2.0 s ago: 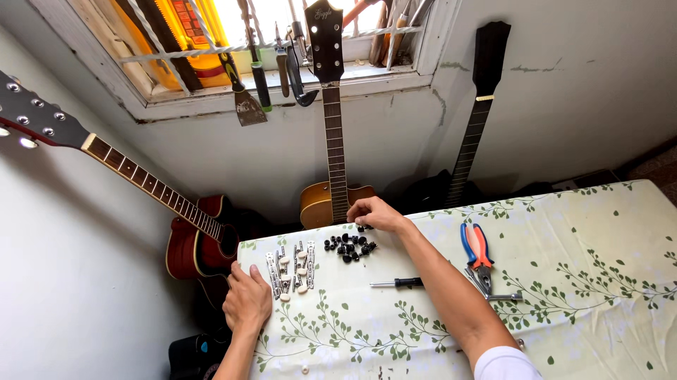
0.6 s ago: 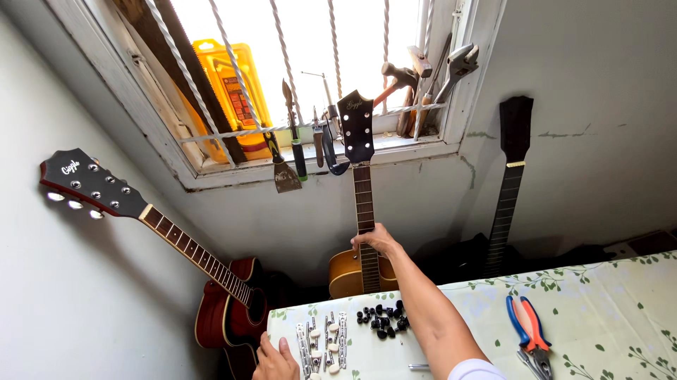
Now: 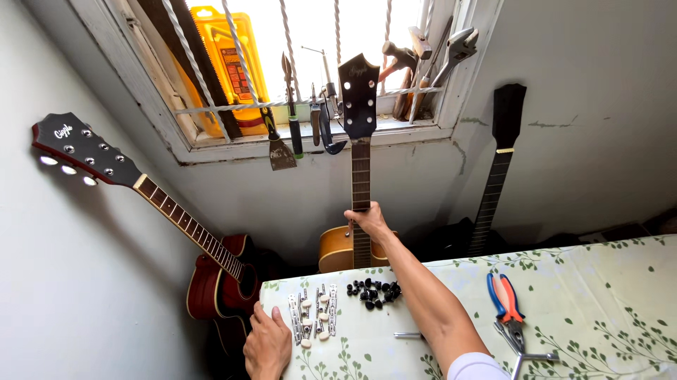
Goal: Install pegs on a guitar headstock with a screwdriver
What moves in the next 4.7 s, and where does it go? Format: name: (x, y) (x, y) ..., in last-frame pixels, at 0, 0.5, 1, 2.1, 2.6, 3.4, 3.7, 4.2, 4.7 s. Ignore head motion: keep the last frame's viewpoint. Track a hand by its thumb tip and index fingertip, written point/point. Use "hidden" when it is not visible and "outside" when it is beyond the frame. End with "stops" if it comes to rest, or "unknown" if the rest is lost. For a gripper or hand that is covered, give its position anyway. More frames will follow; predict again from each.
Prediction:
orange acoustic guitar: (362, 232) (365, 214) (360, 197) (356, 279) hidden outside outside outside outside
left hand: (275, 307)/(258, 303) (276, 309)/(258, 305) (275, 309)/(257, 304) outside unknown
right hand: (347, 216)/(352, 220) (348, 181)/(358, 186) (326, 141)/(331, 132) (160, 181)/(150, 142) (302, 377)/(290, 347) outside outside outside outside

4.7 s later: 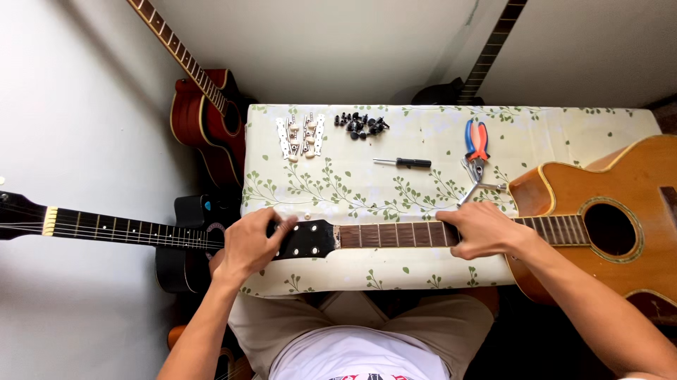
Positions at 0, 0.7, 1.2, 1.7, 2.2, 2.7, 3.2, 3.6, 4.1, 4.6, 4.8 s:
orange acoustic guitar: (545, 230) (604, 207) (615, 179) (571, 202) (553, 212) (545, 225) (548, 224) (548, 222) (520, 196) (517, 213) (525, 223)
left hand: (296, 220)/(277, 228) (253, 200)/(258, 217) (288, 248)/(302, 231) (288, 232)/(296, 211) (296, 234)/(307, 215) (291, 223)/(282, 207) (292, 226)/(287, 214) (293, 225)/(288, 214) (266, 229)/(260, 217) (268, 218)/(258, 210) (275, 225)/(271, 213)
right hand: (461, 251)/(449, 233) (503, 254)/(534, 237) (531, 219)/(524, 186) (492, 219)/(486, 208) (482, 225)/(476, 214) (476, 234)/(467, 215) (398, 217)/(399, 203) (400, 209)/(400, 206) (490, 273)/(489, 272) (584, 312)/(580, 307) (547, 309)/(536, 320)

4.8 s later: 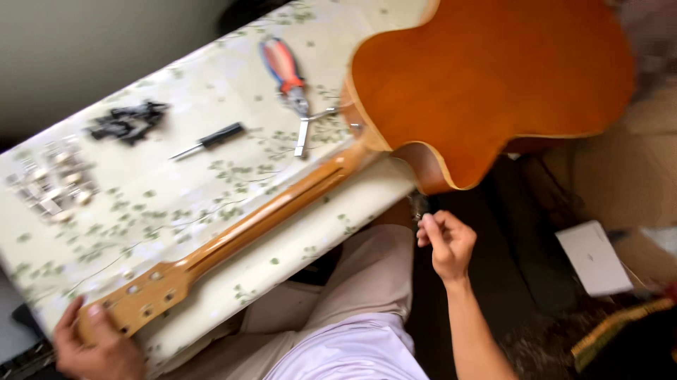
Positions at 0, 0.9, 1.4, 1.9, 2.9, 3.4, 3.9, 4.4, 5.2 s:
orange acoustic guitar: (372, 137) (379, 140) (396, 131) (394, 133) stops
silver tuner mounting plate: (30, 197) (30, 197) (30, 197) (30, 197) (30, 197) outside (151, 315) (74, 270) (17, 205)
left hand: (92, 310)/(78, 299) (92, 321)/(86, 300) (108, 306)/(106, 292) (79, 313)/(80, 303) (47, 217)/(45, 218) (12, 243)/(19, 247) (140, 312)/(134, 316) (73, 292)/(72, 301) (79, 299)/(93, 306)
right hand: (426, 217)/(422, 232) (226, 247)/(220, 238) (232, 231)/(229, 230) (230, 234)/(228, 235) (230, 235)/(229, 238) (229, 234)/(228, 237) (184, 297)/(165, 295) (197, 279)/(181, 271) (237, 211)/(225, 207)

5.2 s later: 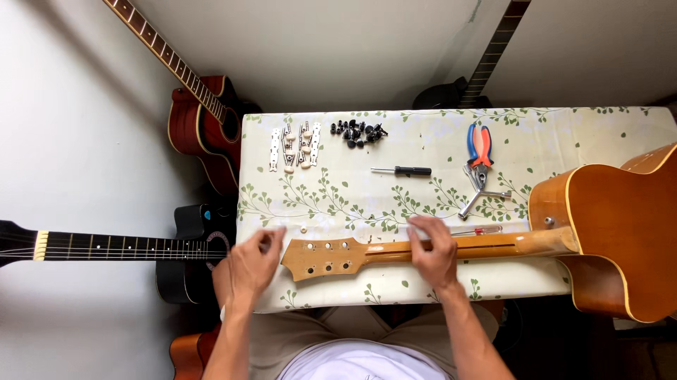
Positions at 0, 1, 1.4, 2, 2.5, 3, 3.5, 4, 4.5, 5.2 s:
black tuning peg: hidden (370, 135) (382, 240) (362, 280) (362, 280) (354, 264) (347, 259) (346, 261) stops
left hand: (283, 227)/(278, 236) (291, 233)/(287, 249) (311, 244)/(313, 239) (363, 288)/(361, 279) (346, 280)/(345, 265) (297, 253)/(291, 241) (290, 245)/(288, 232) (287, 243)/(290, 234) stops
right hand: (408, 229)/(403, 222) (370, 139)/(370, 136) (383, 232)/(378, 228) (371, 285)/(368, 269) (369, 280)/(370, 269) (358, 261)/(355, 257) (352, 253)/(346, 254) (355, 254)/(349, 257) (391, 192)/(389, 190) (392, 205)/(388, 201)

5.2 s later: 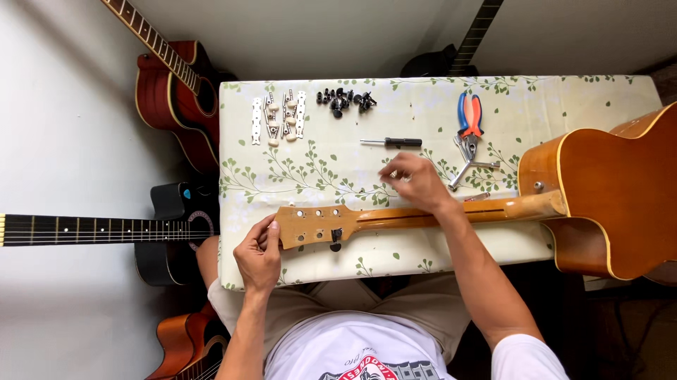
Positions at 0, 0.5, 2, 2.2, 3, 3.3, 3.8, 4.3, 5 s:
small red-handled screwdriver: (473, 197) (473, 197) (473, 197) (458, 189) (395, 237) (391, 241) (387, 241) (384, 243) (375, 259)
tiny screw: hidden hidden hidden (334, 256) (360, 246) (362, 247) (361, 246) (362, 246) hidden
left hand: (274, 224)/(277, 215) (275, 224)/(278, 217) (345, 250)/(346, 253) (330, 254)/(331, 257) (354, 248)/(355, 250) (358, 248)/(358, 250) (358, 247)/(357, 246) (362, 251)/(361, 250) (354, 258)/(354, 258)
right hand: (383, 177)/(379, 173) (365, 194)/(364, 191) (363, 237)/(362, 216) (435, 196)/(429, 189) (393, 240)/(380, 237) (390, 245)/(373, 242) (392, 240)/(368, 242) (390, 245)/(365, 248) (381, 259)/(356, 255)

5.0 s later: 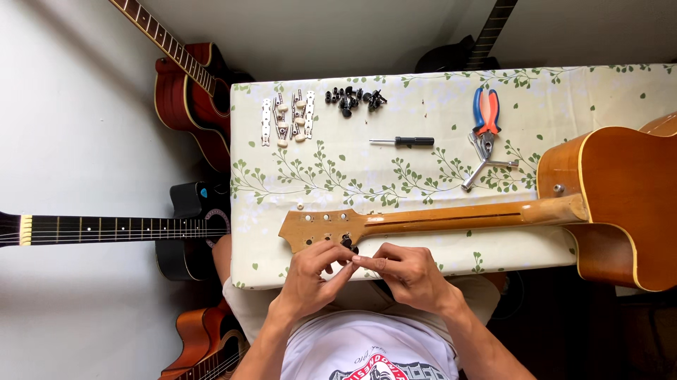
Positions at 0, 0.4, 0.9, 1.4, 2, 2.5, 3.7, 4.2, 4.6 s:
small red-handled screwdriver: (370, 266) (374, 274) (381, 277) (382, 272) (369, 251) (367, 249) (394, 239) (372, 249) (368, 252)
tiny screw: hidden hidden hidden (362, 264) (352, 244) (355, 245) hidden hidden hidden
left hand: (354, 262)/(354, 262) (355, 276)/(352, 279) (358, 267)/(360, 270) (359, 262)/(359, 266) (345, 246)/(350, 245) (350, 248)/(353, 248) (299, 238)/(275, 222) (309, 249)/(287, 230) (341, 251)/(307, 227)
right hand: (383, 263)/(355, 260) (370, 271)/(358, 272) (368, 272)/(364, 270) (365, 267)/(367, 264) (374, 260)/(357, 242) (371, 260)/(361, 245) (391, 246)/(379, 230) (367, 251)/(356, 242) (365, 252)/(357, 239)

